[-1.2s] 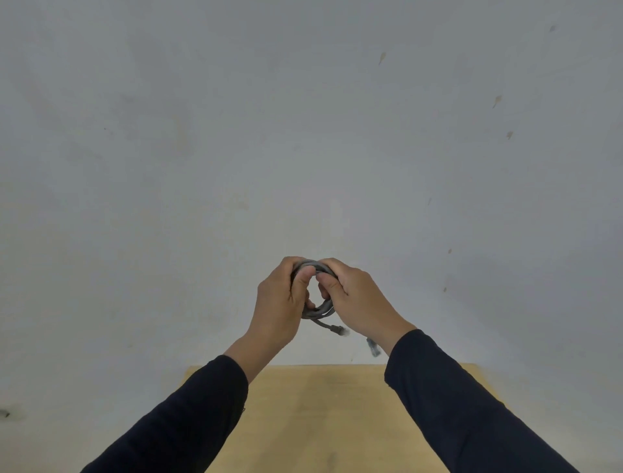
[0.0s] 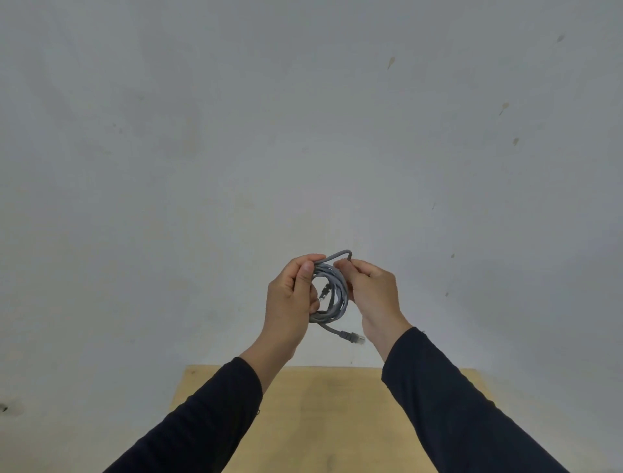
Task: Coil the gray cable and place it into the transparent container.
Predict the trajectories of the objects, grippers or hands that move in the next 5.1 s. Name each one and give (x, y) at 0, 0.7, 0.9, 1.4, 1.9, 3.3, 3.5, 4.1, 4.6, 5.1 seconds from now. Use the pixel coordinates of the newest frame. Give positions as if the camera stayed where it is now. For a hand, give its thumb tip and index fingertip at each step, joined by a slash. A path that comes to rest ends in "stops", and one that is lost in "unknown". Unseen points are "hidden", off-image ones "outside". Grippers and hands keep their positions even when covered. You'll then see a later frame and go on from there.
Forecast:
gray coiled cable: (328, 293) (322, 296) (319, 296) (314, 276) (303, 265) (296, 283) (298, 293) (316, 443) outside outside
left hand: (307, 259)/(325, 260) (306, 265)/(323, 263) (303, 266)/(321, 261) (295, 249)/(313, 246) (279, 245)/(297, 242) (271, 257)/(291, 252) (277, 263)/(297, 258) (300, 402)/(317, 401) outside outside
right hand: (340, 262)/(331, 267) (337, 272)/(333, 278) (335, 274)/(330, 281) (323, 271)/(307, 272) (300, 285)/(292, 279) (287, 296)/(297, 263) (297, 290)/(290, 262) (322, 425)/(312, 404) outside outside

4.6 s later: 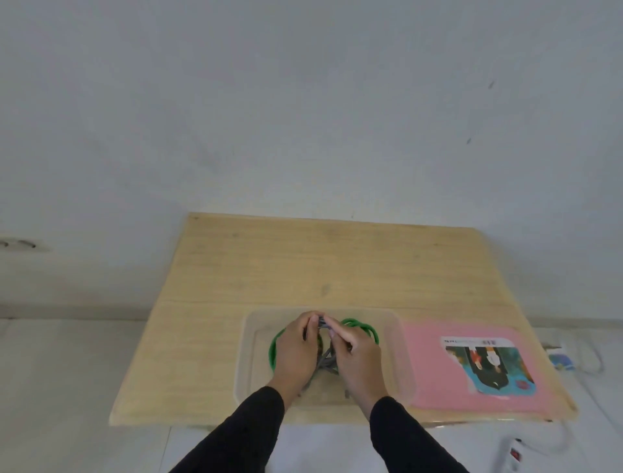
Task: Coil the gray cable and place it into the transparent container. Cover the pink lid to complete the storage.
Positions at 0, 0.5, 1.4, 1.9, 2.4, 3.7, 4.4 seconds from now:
pink lid with picture label: (475, 366) (475, 366) (475, 366) (480, 369) (476, 368) (392, 344) (332, 359)
transparent plastic container: (324, 359) (324, 359) (324, 359) (324, 359) (324, 359) (324, 359) (330, 402)
left hand: (313, 315)/(326, 316) (305, 325)/(304, 312) (443, 355)/(437, 346) (440, 374)/(447, 348) (434, 374)/(413, 362) (323, 362)/(312, 339) (267, 376)/(259, 354)
right hand: (331, 333)/(322, 315) (331, 340)/(334, 314) (468, 353)/(474, 330) (520, 377)/(521, 352) (525, 385)/(530, 361) (455, 347)/(458, 322) (397, 364)/(404, 342)

